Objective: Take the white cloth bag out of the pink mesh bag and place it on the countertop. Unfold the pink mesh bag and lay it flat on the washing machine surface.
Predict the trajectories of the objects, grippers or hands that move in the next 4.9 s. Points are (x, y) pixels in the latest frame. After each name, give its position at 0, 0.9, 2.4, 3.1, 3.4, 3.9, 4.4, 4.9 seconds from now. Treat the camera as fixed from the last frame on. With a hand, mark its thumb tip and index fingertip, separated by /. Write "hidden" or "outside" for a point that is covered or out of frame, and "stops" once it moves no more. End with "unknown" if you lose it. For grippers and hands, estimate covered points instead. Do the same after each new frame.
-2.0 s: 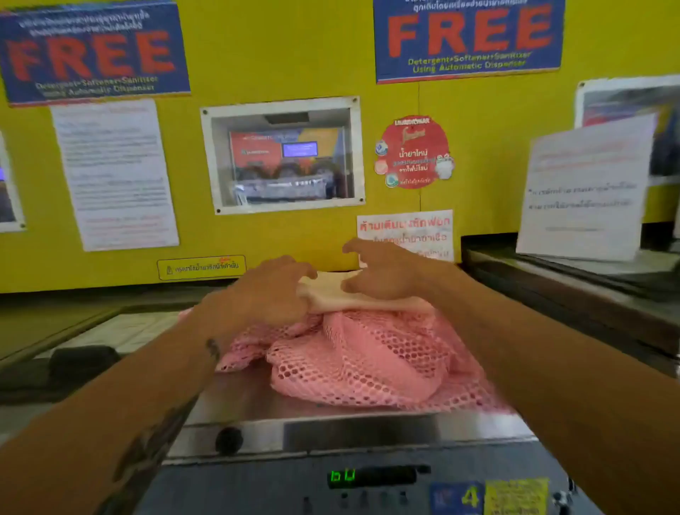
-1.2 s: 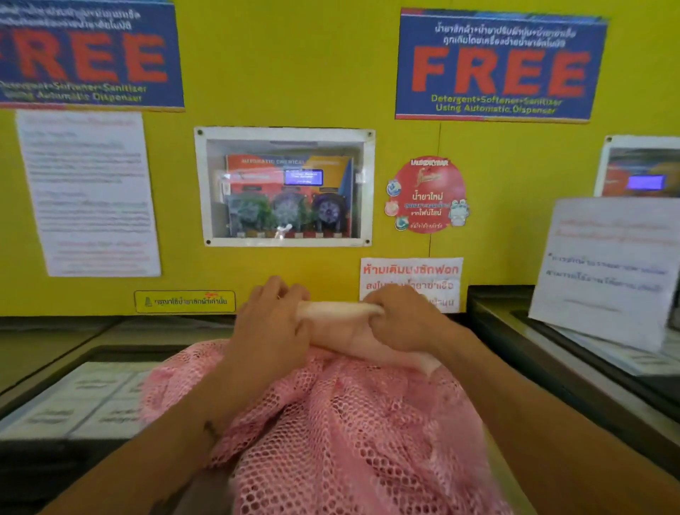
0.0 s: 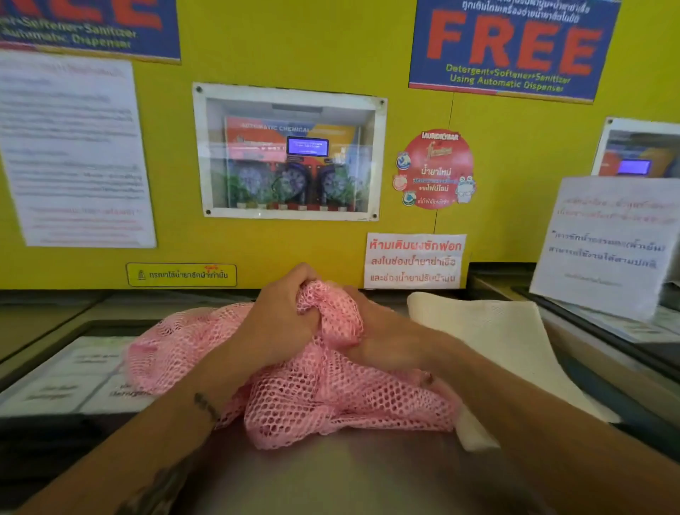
pink mesh bag: (183, 348) (214, 366) (268, 330) (164, 372) (102, 374) (184, 402) (210, 416) (235, 401)
pink mesh bag: (335, 372) (522, 340) (470, 347) stops
left hand: (317, 310)/(325, 296) (294, 334)/(297, 316) (248, 283)/(248, 286) (80, 272)/(121, 257) (237, 398)/(239, 358) (185, 336)/(178, 364) (277, 381)/(282, 350) (250, 366)/(267, 340)
right hand: (326, 349)/(324, 298) (499, 338)/(478, 295) (325, 296)/(310, 285) (332, 322)/(327, 315) (337, 395)/(320, 361) (337, 320)/(345, 334) (325, 370)/(310, 357) (347, 288)/(337, 272)

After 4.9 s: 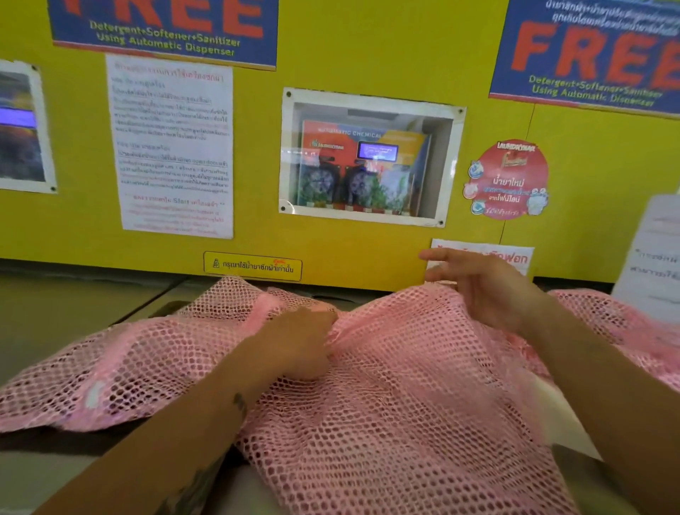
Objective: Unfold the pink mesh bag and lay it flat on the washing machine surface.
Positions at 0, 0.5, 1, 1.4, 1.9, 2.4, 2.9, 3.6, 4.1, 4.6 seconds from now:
pink mesh bag: (319, 388) (319, 393) (320, 385) (316, 378) (303, 381) (307, 364) (320, 418) (314, 447) (300, 425) (288, 414)
left hand: (327, 356)/(339, 333) (305, 340)/(287, 318) (315, 341)/(287, 314) (318, 341)/(299, 297) (264, 321)/(254, 327) (192, 385)/(217, 388) (220, 337)/(232, 340) (179, 393)/(171, 343) (208, 342)/(211, 352) (162, 351)/(171, 350)
right hand: (426, 289)/(413, 273) (402, 380)/(379, 370) (416, 306)/(411, 283) (384, 330)/(390, 299) (354, 368)/(330, 316) (260, 438)/(246, 397) (314, 395)/(292, 353) (255, 449)/(232, 377) outside outside

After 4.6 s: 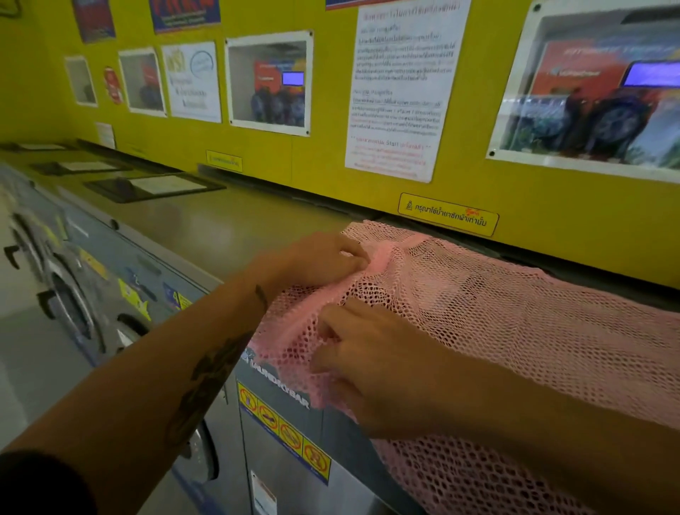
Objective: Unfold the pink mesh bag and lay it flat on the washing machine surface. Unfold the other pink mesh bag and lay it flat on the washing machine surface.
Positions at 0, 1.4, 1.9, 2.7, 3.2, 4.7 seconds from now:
pink mesh bag: (467, 340) (484, 397) stops
pink mesh bag: outside outside outside (574, 300) (579, 294) (438, 274)
left hand: (366, 262)/(371, 264) (511, 282)/(522, 245) outside (518, 220)/(539, 193) (572, 336)/(578, 267) (362, 196)/(377, 188)
right hand: (326, 389)/(306, 365) outside outside (641, 359)/(602, 303) outside (453, 196)/(436, 184)

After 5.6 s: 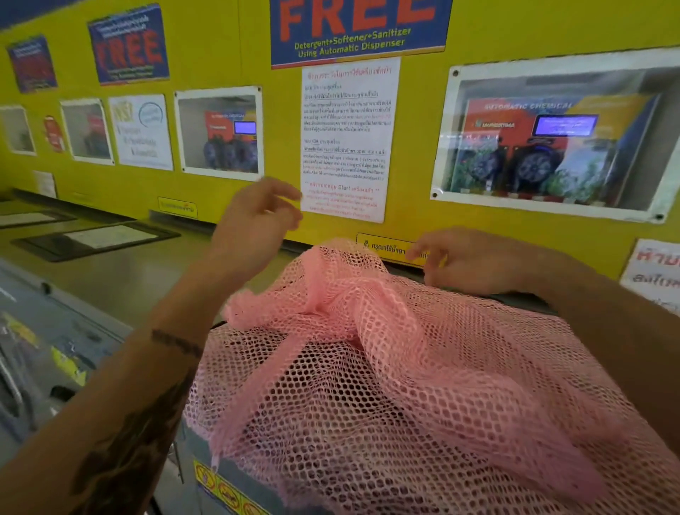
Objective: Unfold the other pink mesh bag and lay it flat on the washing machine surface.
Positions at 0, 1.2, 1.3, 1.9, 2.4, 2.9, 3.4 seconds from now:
pink mesh bag: (393, 361) (393, 361) (349, 375) (377, 378) (368, 349) (396, 352) (363, 334)
left hand: (299, 220)/(307, 204) (287, 256)/(301, 266) (292, 244)/(302, 253) (329, 287)/(353, 275) (351, 249)/(340, 249) (359, 281)/(369, 275) (327, 245)/(320, 220)
right hand: (424, 290)/(402, 270) (422, 267)/(407, 260) (406, 291)/(389, 293) (405, 303)/(395, 311) (388, 254)/(386, 243) (409, 258)/(411, 271) (386, 214)/(375, 208)

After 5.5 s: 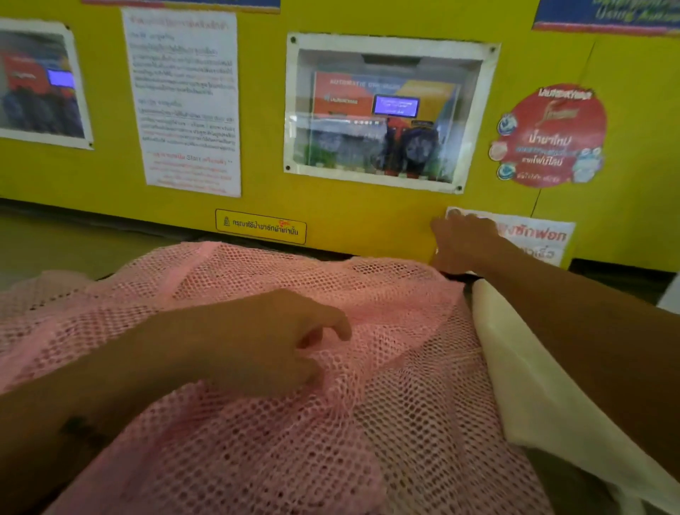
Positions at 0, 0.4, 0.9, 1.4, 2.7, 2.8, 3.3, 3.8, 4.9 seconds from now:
pink mesh bag: (425, 435) (425, 435) (425, 435) hidden hidden hidden hidden hidden (287, 421)
pink mesh bag: (255, 356) (262, 394) (292, 441) (327, 410) (179, 368) (185, 366) (251, 385) (251, 385) (230, 385)
left hand: (325, 382)/(354, 356) (334, 322)/(352, 348) (433, 401)/(423, 361) (276, 312)/(288, 301) (115, 304)/(120, 285) (112, 302)/(121, 283) (159, 272)/(168, 252) (476, 396)/(432, 410) (459, 426)/(473, 399)
right hand: (440, 257)/(440, 232) (428, 298)/(433, 303) (449, 288)/(427, 289) (352, 301)/(318, 287) (151, 277)/(170, 249) (173, 271)/(187, 244) (305, 278)/(304, 256) (456, 326)/(440, 321) (453, 321)/(427, 314)

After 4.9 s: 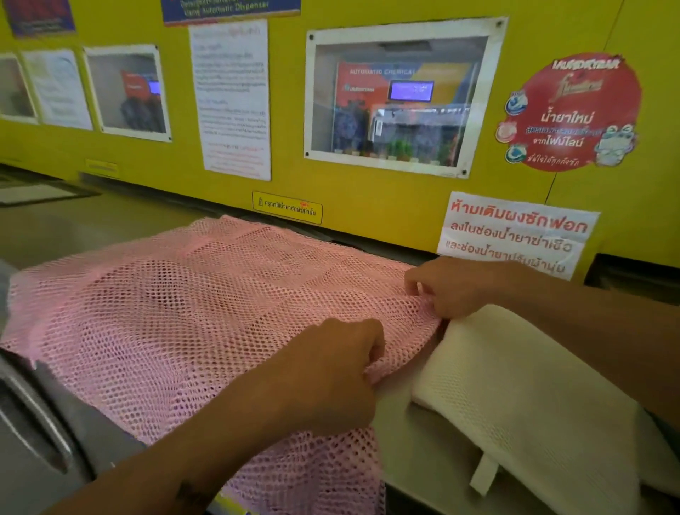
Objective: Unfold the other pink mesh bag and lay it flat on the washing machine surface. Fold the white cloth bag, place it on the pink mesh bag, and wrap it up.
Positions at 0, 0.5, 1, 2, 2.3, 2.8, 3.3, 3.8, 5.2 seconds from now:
white cloth bag: (537, 409) (537, 409) (537, 409) (537, 409) (537, 409) (537, 409) (537, 409) (509, 374) (411, 355)
pink mesh bag: (239, 350) (180, 323) (150, 286) (179, 297) (182, 303) (225, 259) stops
pink mesh bag: (218, 324) (201, 313) (181, 288) (192, 291) (191, 295) (229, 252) stops
left hand: (369, 378)/(384, 356) (229, 292)/(250, 288) (79, 255)/(91, 261) (178, 243)/(189, 249) (182, 252)/(192, 241) (211, 221)/(223, 215) (437, 282)/(448, 282) (454, 352)/(470, 311) (313, 308)/(301, 277)
right hand: (432, 305)/(410, 296) (341, 213)/(318, 184) (228, 185)/(196, 170) (248, 200)/(253, 194) (211, 239)/(212, 232) (306, 242)/(300, 229) (522, 294)/(505, 272) (554, 314)/(529, 291) (429, 292)/(433, 256)

